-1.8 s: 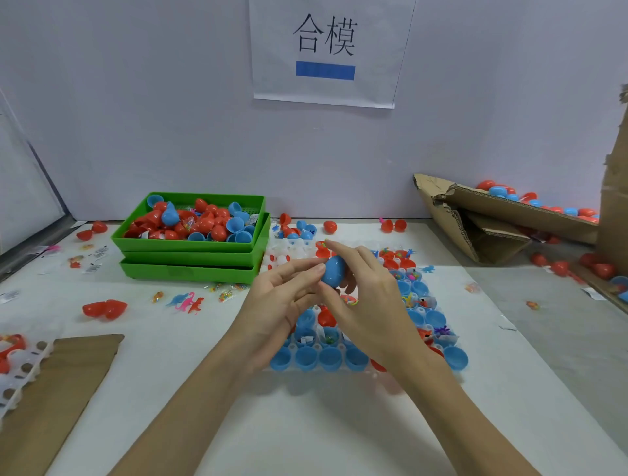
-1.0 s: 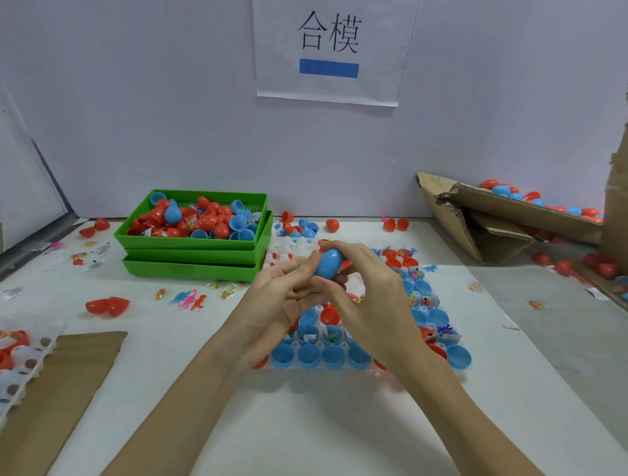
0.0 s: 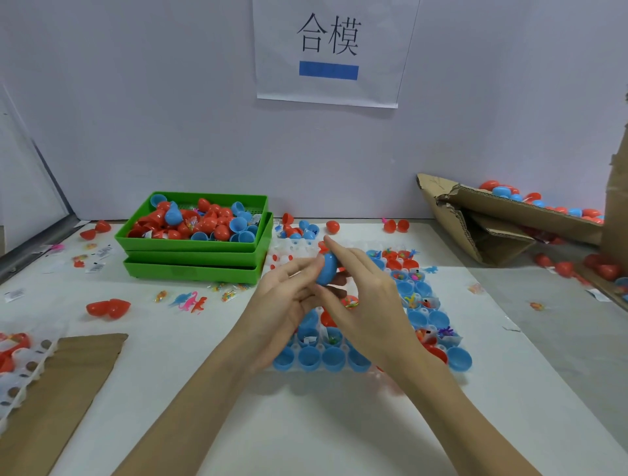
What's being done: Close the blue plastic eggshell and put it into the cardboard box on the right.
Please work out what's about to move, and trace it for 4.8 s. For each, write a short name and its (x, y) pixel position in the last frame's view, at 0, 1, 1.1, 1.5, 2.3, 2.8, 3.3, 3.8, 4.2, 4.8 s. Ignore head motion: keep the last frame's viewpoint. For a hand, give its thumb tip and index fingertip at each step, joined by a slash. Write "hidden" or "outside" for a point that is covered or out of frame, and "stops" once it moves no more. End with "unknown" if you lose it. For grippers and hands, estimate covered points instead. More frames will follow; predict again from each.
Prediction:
blue plastic eggshell: (421, 285) (421, 285) (421, 285) (419, 281) (416, 273) (336, 279) (339, 273) (334, 267) (334, 261) (336, 258)
left hand: (319, 254)/(338, 260) (263, 235)/(295, 257) (263, 233)/(294, 255) (262, 234)/(291, 255) (272, 239)/(294, 260) (321, 271)/(320, 262) (327, 273)/(328, 259) (323, 268)/(320, 261) (325, 268)/(326, 253) (334, 279)/(331, 240)
right hand: (314, 284)/(326, 234) (419, 181)/(407, 183) (409, 203)/(398, 206) (408, 260)/(403, 256) (423, 272)/(422, 272) (353, 286)/(347, 285) (344, 275)/(342, 258) (334, 274)/(332, 253) (333, 269)/(333, 249) (337, 261)/(340, 243)

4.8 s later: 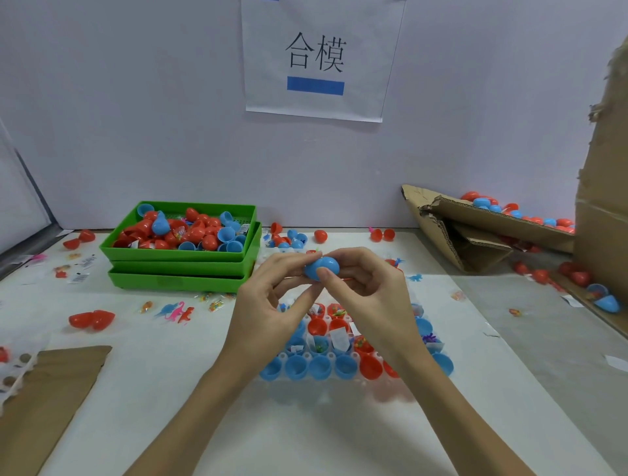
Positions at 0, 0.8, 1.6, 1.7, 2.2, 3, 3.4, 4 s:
blue plastic eggshell: (322, 268) (319, 270) (312, 273) (314, 271) (317, 268) (309, 274) (315, 272) (319, 271)
left hand: (320, 288)/(317, 250) (321, 286)/(313, 252) (315, 287)/(314, 258) (317, 285)/(315, 259) (311, 276)/(313, 254) (299, 274)/(303, 264) (304, 270)/(308, 257) (307, 267)/(311, 252)
right hand: (322, 271)/(326, 253) (324, 277)/(322, 253) (317, 275)/(315, 255) (321, 272)/(319, 255) (318, 275)/(321, 250) (309, 282)/(312, 258) (313, 279)/(317, 256) (314, 280)/(325, 256)

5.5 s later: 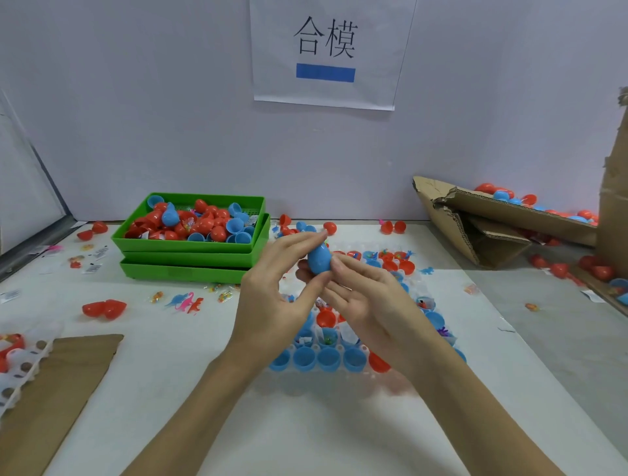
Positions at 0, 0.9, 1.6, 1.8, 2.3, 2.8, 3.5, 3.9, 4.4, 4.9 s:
left hand: (328, 275)/(320, 232) (328, 266)/(317, 243) (322, 262)/(326, 238) (314, 261)/(326, 237) (302, 250)/(308, 238) (311, 256)/(317, 242) (311, 253)/(316, 240) (313, 257)/(317, 238) (317, 258)/(313, 245) (334, 267)/(319, 243)
right hand: (330, 261)/(310, 255) (328, 265)/(295, 268) (326, 258)/(295, 259) (328, 260)/(303, 263) (329, 260)/(310, 263) (335, 255)/(330, 253) (322, 268)/(325, 246) (320, 271)/(325, 250) (318, 275)/(322, 250) (323, 279)/(326, 249)

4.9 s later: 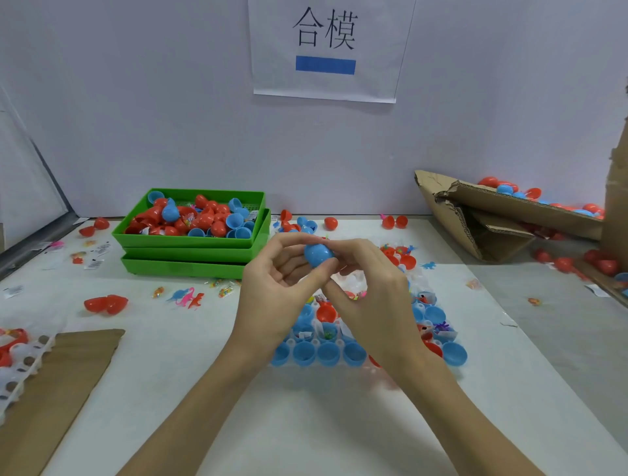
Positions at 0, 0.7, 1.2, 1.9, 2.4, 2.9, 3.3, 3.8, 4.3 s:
blue plastic eggshell: (318, 255) (323, 245) (327, 249) (328, 259) (327, 265) (327, 264) (328, 264) (328, 262) (355, 222)
left hand: (333, 261)/(318, 237) (320, 257)/(329, 223) (323, 255)/(332, 230) (317, 250)/(327, 241) (317, 254)/(329, 256) (312, 251)/(347, 258) (325, 257)/(332, 262) (317, 250)/(336, 258) (292, 235)/(303, 242)
right hand: (322, 273)/(326, 244) (332, 258)/(333, 221) (335, 258)/(339, 227) (319, 267)/(327, 238) (319, 279)/(327, 238) (327, 277)/(328, 247) (324, 277)/(331, 245) (325, 273)/(329, 246) (356, 219)/(354, 213)

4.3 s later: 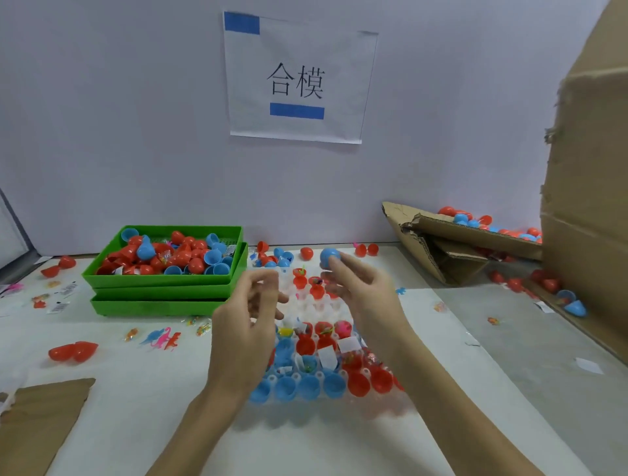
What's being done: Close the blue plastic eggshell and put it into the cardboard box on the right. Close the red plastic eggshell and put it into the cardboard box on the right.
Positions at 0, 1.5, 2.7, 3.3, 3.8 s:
red plastic eggshell: hidden (241, 341) (244, 339) (275, 313) (302, 319)
left hand: (272, 275)/(282, 279) (239, 303)/(240, 301) (255, 318)/(250, 320) (271, 292)/(269, 289) (298, 309)/(303, 299)
right hand: (330, 256)/(328, 249) (372, 297)/(364, 295) (362, 292)/(354, 296) (310, 295)/(301, 276) (307, 307)/(301, 299)

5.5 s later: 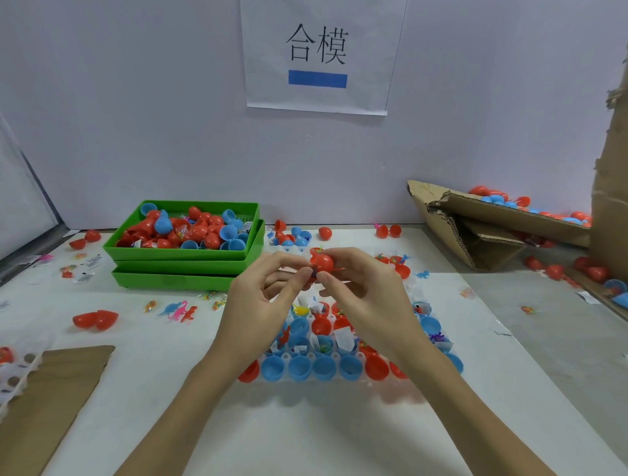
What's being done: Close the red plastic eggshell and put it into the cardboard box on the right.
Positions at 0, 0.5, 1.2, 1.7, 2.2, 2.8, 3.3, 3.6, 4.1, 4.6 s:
left hand: (310, 271)/(310, 261) (306, 265)/(303, 261) (314, 275)/(313, 268) (312, 274)/(318, 256) (308, 279)/(315, 260) (307, 271)/(307, 254) (304, 274)/(305, 262) (306, 271)/(309, 267) (308, 277)/(305, 263) (314, 276)/(311, 248)

